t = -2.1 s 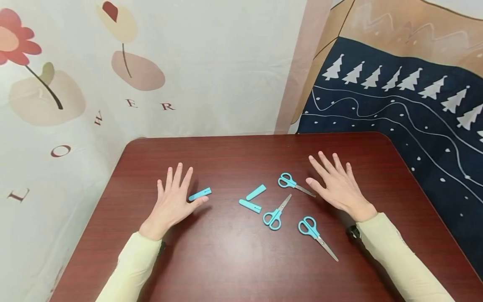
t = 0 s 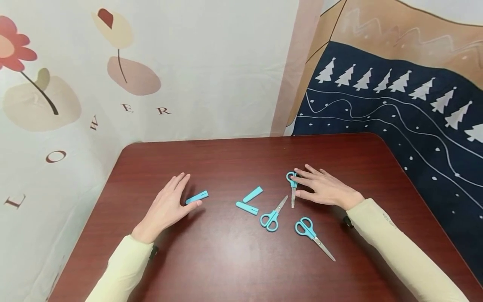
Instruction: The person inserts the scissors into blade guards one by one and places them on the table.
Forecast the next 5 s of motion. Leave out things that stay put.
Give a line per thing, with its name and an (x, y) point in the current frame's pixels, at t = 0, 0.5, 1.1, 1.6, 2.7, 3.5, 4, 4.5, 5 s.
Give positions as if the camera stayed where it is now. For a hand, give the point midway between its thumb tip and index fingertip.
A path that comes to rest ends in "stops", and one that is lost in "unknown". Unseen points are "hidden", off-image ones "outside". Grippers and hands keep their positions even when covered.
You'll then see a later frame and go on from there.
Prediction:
blue-handled scissors: (294, 185) (294, 188) (302, 187) (307, 187) (307, 189) (300, 191) (294, 193) (287, 195) (281, 197)
blue blade guard: (197, 197) (197, 197) (197, 197) (197, 197) (201, 197) (206, 195) (213, 195) (219, 197) (225, 200)
right hand: (287, 187) (286, 189) (294, 191) (300, 189) (301, 192) (294, 195) (288, 197) (281, 198) (276, 200)

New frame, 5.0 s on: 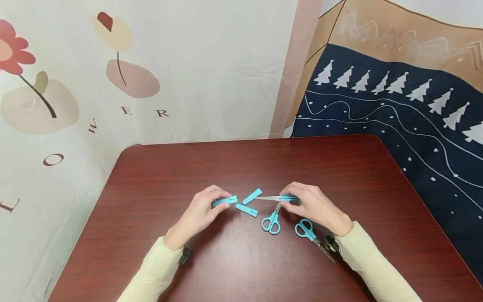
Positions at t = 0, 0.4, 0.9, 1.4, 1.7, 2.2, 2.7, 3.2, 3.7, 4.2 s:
blue-handled scissors: (281, 198) (276, 198) (272, 201) (270, 201) (269, 201) (267, 202) (265, 203) (262, 204) stops
blue blade guard: (225, 201) (230, 203) (233, 204) (234, 204) (236, 204) (236, 204) (238, 205) stops
left hand: (224, 204) (229, 205) (232, 206) (234, 206) (235, 206) (235, 206) (237, 206) stops
right hand: (275, 202) (270, 202) (267, 205) (264, 205) (263, 205) (260, 205) (257, 206) (254, 208) stops

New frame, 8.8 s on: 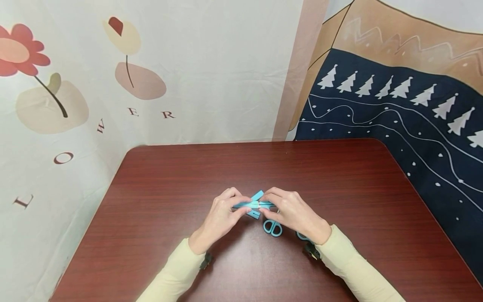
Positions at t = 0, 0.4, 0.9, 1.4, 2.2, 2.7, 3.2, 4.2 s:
right hand: (254, 209) (254, 209) (254, 210) (254, 211) (255, 209) (255, 209) (254, 210) (265, 197)

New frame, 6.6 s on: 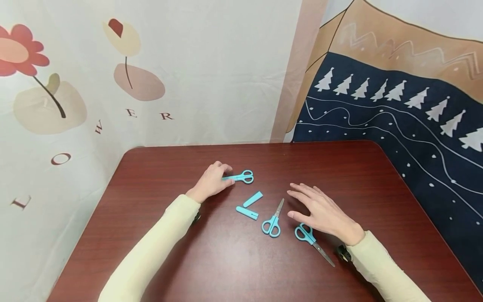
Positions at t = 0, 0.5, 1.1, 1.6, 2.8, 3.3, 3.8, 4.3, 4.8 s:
blue-handled scissors: (312, 241) (312, 241) (311, 240) (310, 236) (310, 225) (312, 218) (314, 214) (313, 211) (308, 209)
blue blade guard: (247, 213) (247, 213) (247, 213) (247, 213) (247, 213) (247, 213) (250, 214) (240, 215) (236, 219)
left hand: (226, 176) (235, 184) (235, 194) (234, 197) (234, 201) (244, 215) (248, 219) (240, 221) (234, 224)
right hand: (283, 205) (288, 212) (293, 235) (299, 230) (301, 228) (305, 221) (307, 219) (307, 216) (303, 214)

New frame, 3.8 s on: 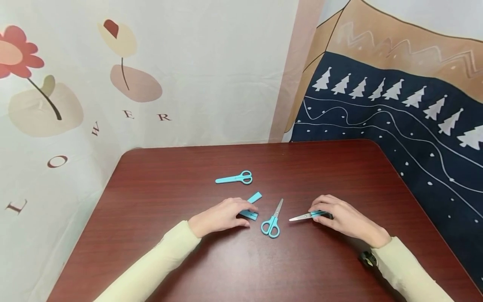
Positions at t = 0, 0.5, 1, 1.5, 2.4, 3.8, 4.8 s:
blue-handled scissors: (312, 215) (312, 211) (308, 209) (300, 205) (282, 206) (271, 204) (265, 207)
blue blade guard: (248, 215) (239, 216) (236, 219) (236, 217) (230, 205) (235, 206) (239, 209)
left hand: (247, 220) (238, 222) (233, 225) (233, 222) (230, 207) (237, 207) (239, 211)
right hand: (306, 219) (306, 216) (302, 214) (292, 210) (275, 211) (263, 208) (258, 212)

